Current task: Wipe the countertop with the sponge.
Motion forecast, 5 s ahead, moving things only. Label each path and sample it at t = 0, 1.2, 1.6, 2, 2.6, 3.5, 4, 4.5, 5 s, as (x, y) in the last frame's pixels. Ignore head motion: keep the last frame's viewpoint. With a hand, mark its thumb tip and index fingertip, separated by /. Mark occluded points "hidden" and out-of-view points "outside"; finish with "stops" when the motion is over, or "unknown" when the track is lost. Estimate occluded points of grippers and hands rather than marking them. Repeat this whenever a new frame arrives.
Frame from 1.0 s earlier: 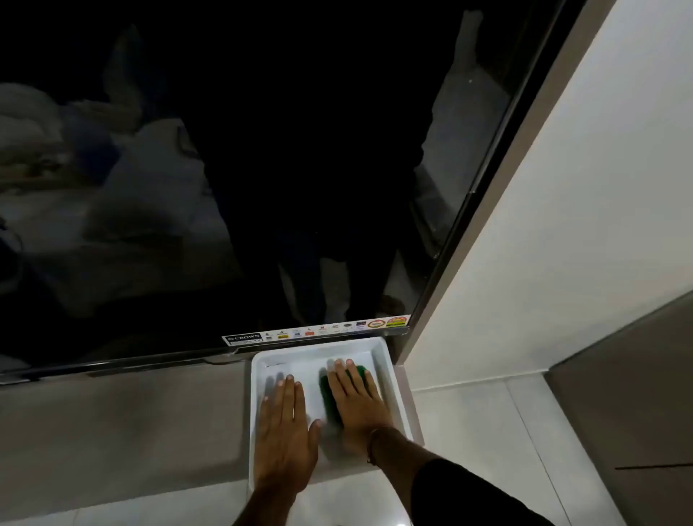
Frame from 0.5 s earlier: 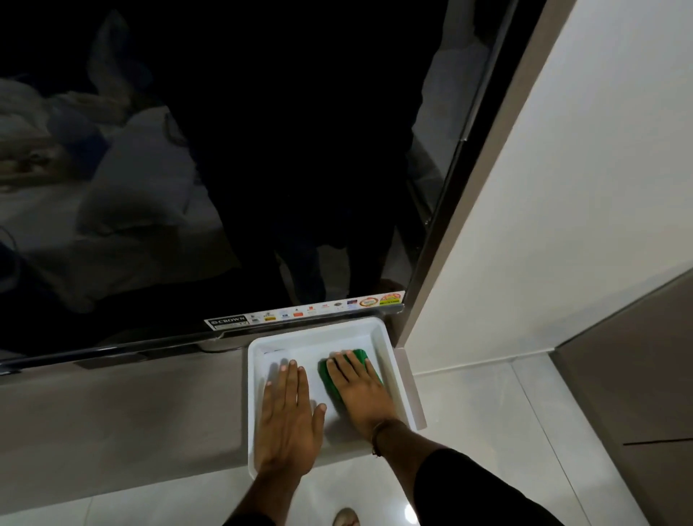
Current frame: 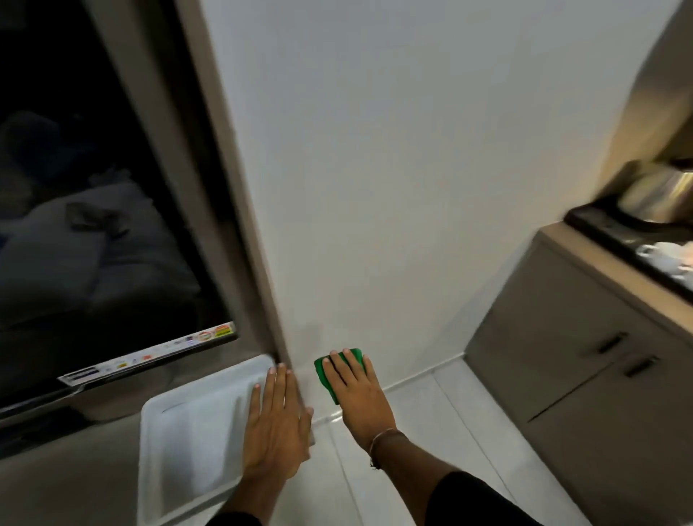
green sponge: (340, 374) outside outside outside outside outside outside outside outside
left hand: (311, 400)/(288, 379) outside outside outside outside stops
right hand: (351, 392)/(330, 355) outside outside outside outside outside outside outside outside

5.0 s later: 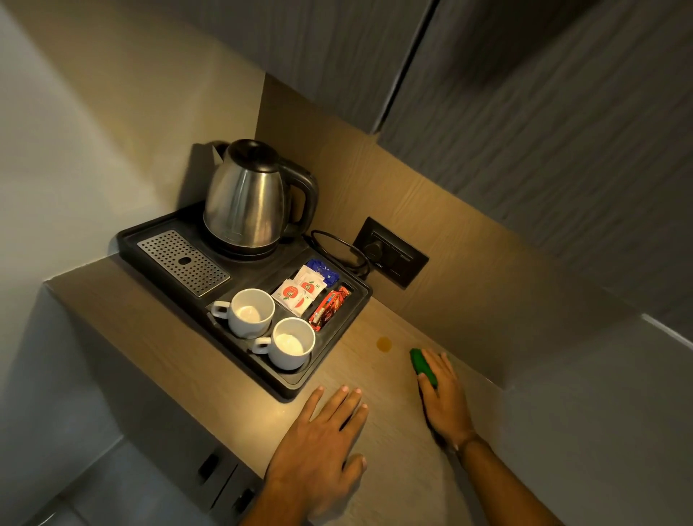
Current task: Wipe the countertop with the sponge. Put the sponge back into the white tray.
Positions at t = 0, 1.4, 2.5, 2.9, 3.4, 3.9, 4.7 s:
green sponge: (430, 370) (443, 407) (458, 468) (428, 482) outside outside hidden
left hand: (371, 455)/(370, 399) (369, 453)/(370, 401) (364, 462)/(365, 410) (365, 458)/(365, 404) outside unknown
right hand: (422, 373)/(425, 347) (436, 412)/(431, 383) (442, 468)/(449, 431) (404, 495)/(424, 443) outside/(355, 525) outside unknown

